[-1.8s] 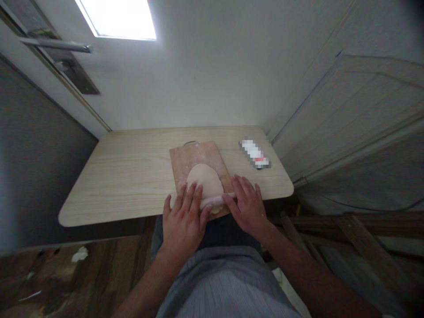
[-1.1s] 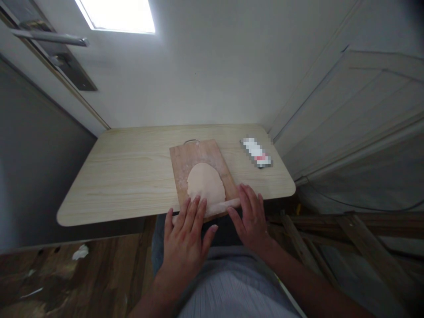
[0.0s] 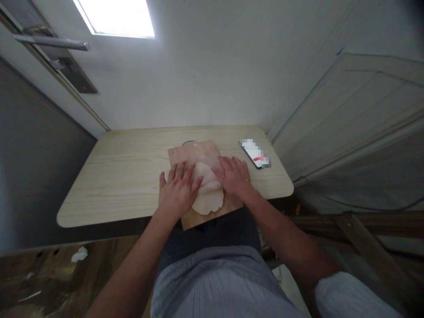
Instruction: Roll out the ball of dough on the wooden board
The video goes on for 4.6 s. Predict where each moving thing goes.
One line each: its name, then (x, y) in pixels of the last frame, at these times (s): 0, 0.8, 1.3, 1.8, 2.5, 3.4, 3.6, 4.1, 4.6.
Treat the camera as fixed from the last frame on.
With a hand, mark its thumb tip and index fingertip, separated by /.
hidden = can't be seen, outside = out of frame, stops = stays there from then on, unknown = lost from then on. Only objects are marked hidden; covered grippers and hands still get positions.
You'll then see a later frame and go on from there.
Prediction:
wooden rolling pin: (207, 187) (206, 183) (207, 187) (207, 193) (211, 206) (209, 204) (208, 202) (203, 192) (203, 189)
left hand: (200, 179)/(195, 165) (194, 170)/(190, 160) (196, 178)/(193, 167) (199, 187)/(196, 173) (204, 216)/(200, 194) (201, 194)/(198, 178) (199, 189)/(195, 174) (193, 173)/(188, 164) (192, 168)/(188, 164)
right hand: (214, 169)/(219, 158) (210, 164)/(218, 154) (213, 171)/(221, 159) (216, 181)/(224, 167) (224, 205)/(231, 186) (215, 182)/(219, 169) (212, 181)/(217, 167) (204, 166)/(212, 156) (203, 160)/(211, 153)

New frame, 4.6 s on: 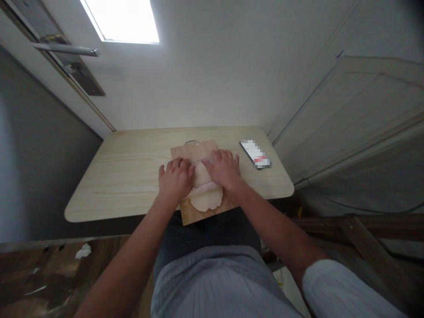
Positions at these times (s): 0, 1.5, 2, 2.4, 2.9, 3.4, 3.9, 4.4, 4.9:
wooden rolling pin: (203, 188) (208, 202) (207, 194) (204, 187) (203, 183) (204, 187) (206, 194) (209, 202) (211, 205)
left hand: (194, 167)/(190, 163) (203, 189)/(199, 173) (199, 178)/(196, 166) (196, 167)/(193, 162) (195, 157)/(192, 156) (199, 168)/(196, 162) (201, 177)/(198, 164) (205, 190)/(202, 174) (206, 199)/(204, 183)
right hand: (204, 160)/(212, 153) (214, 184)/(218, 170) (209, 176)/(215, 163) (206, 166)/(213, 156) (206, 156)/(214, 151) (208, 165)/(215, 156) (211, 174)/(217, 162) (216, 188)/(220, 174) (217, 196)/(220, 179)

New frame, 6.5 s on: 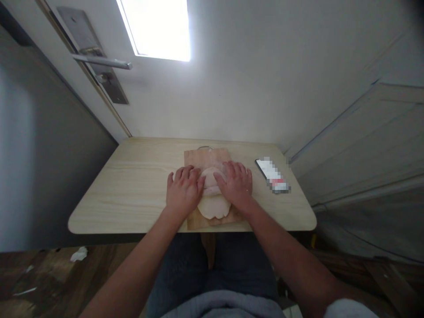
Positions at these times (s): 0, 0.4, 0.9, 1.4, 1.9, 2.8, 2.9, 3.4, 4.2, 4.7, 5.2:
wooden rolling pin: (211, 191) (209, 174) (209, 169) (210, 173) (210, 180) (212, 196) (213, 196) (213, 187) (213, 172) (213, 182) (216, 191)
flattened dough: (213, 193) (211, 179) (210, 180) (210, 179) stops
wooden cutting board: (211, 186) (211, 173) (212, 176) (210, 174) (209, 171) stops
left hand: (204, 178)/(201, 171) (204, 161)/(201, 158) (203, 150)/(201, 150) (204, 160)/(202, 153) (204, 175)/(202, 166) (202, 213)/(203, 193) (202, 213)/(203, 192) (206, 192)/(204, 174) (210, 160)/(208, 154) (207, 180)/(204, 167) (210, 202)/(207, 186)
right hand: (217, 173)/(224, 164) (213, 160)/(219, 152) (213, 152)/(220, 146) (217, 162)/(221, 154) (219, 179)/(224, 167) (224, 220)/(231, 197) (223, 220)/(232, 197) (221, 200)/(229, 181) (220, 167)/(225, 159) (219, 192)/(227, 175) (227, 203)/(230, 188)

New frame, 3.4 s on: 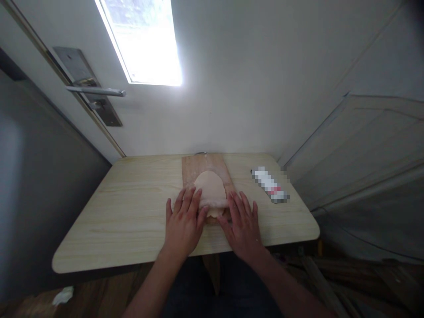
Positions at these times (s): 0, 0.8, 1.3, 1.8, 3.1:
wooden rolling pin: (211, 203) (210, 187) (211, 198) (215, 207) (215, 189)
left hand: (204, 209)/(201, 191) (206, 176)/(203, 169) (205, 197)/(201, 183) (209, 220)/(205, 203) (211, 175)/(207, 167)
right hand: (221, 217)/(227, 195) (217, 182)/(221, 173) (218, 208)/(225, 189) (228, 219)/(229, 203) (222, 180)/(224, 173)

